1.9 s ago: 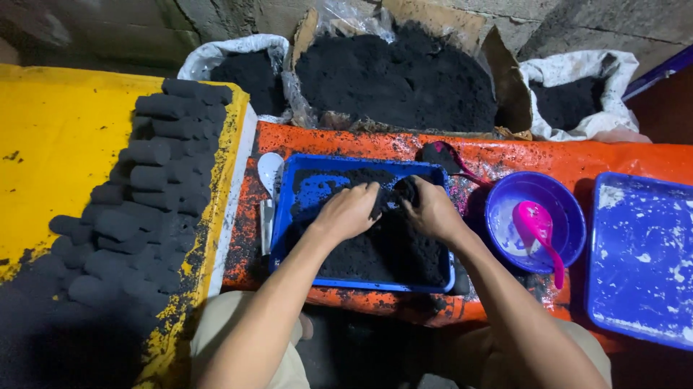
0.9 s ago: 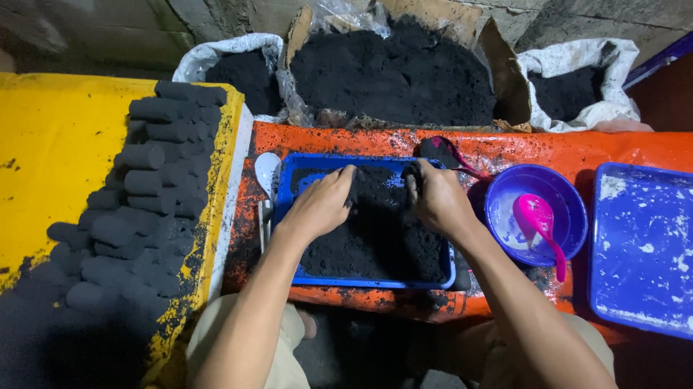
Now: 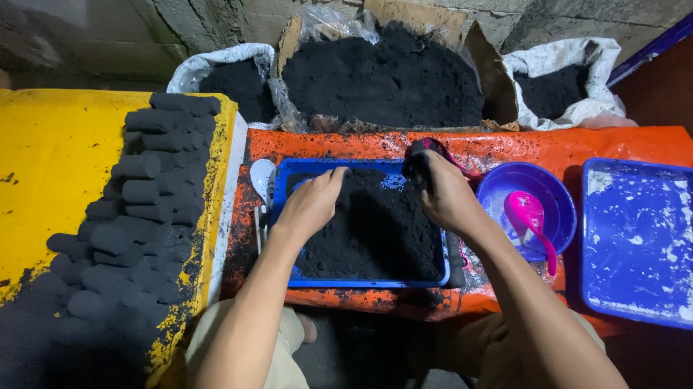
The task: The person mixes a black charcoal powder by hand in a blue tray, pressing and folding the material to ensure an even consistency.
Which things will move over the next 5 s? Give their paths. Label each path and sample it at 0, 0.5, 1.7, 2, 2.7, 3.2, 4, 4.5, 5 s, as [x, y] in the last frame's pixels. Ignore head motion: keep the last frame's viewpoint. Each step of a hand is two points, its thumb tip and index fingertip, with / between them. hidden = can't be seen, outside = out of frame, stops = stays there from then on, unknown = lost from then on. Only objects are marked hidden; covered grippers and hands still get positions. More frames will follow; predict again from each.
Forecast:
left hand: [325, 194]/[343, 163] [345, 188]/[348, 171] [377, 252]/[346, 196] [413, 277]/[405, 209] [394, 251]/[385, 241] [358, 211]/[359, 187] [352, 179]/[341, 201] [332, 199]/[336, 173] [331, 187]/[330, 157]
right hand: [424, 184]/[414, 164] [403, 192]/[404, 184] [381, 205]/[385, 202] [412, 170]/[412, 178] [393, 195]/[398, 191] [394, 187]/[396, 187] [391, 187]/[397, 194] [400, 206]/[396, 192] [332, 258]/[352, 199]

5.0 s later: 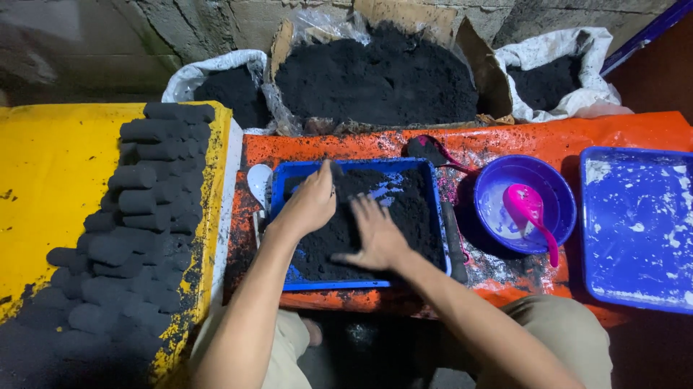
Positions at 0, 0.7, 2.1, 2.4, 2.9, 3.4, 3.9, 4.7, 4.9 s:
black charcoal powder mixture: [355, 227] [361, 229] [365, 224] [372, 227] [365, 233] [371, 226] [364, 219] [363, 222] [367, 225]
left hand: [327, 189]/[326, 159] [317, 201]/[321, 175] [412, 264]/[418, 243] [382, 242]/[381, 228] [347, 279]/[338, 216] [362, 252]/[317, 207] [367, 258]/[329, 201] [333, 191]/[326, 180] [358, 191]/[342, 173]
right hand: [332, 259]/[350, 200] [381, 204]/[381, 197] [396, 197]/[397, 190] [399, 208]/[398, 193] [395, 268]/[411, 219] [391, 256]/[433, 221] [377, 245]/[402, 207] [378, 188]/[381, 178] [368, 196]/[378, 176]

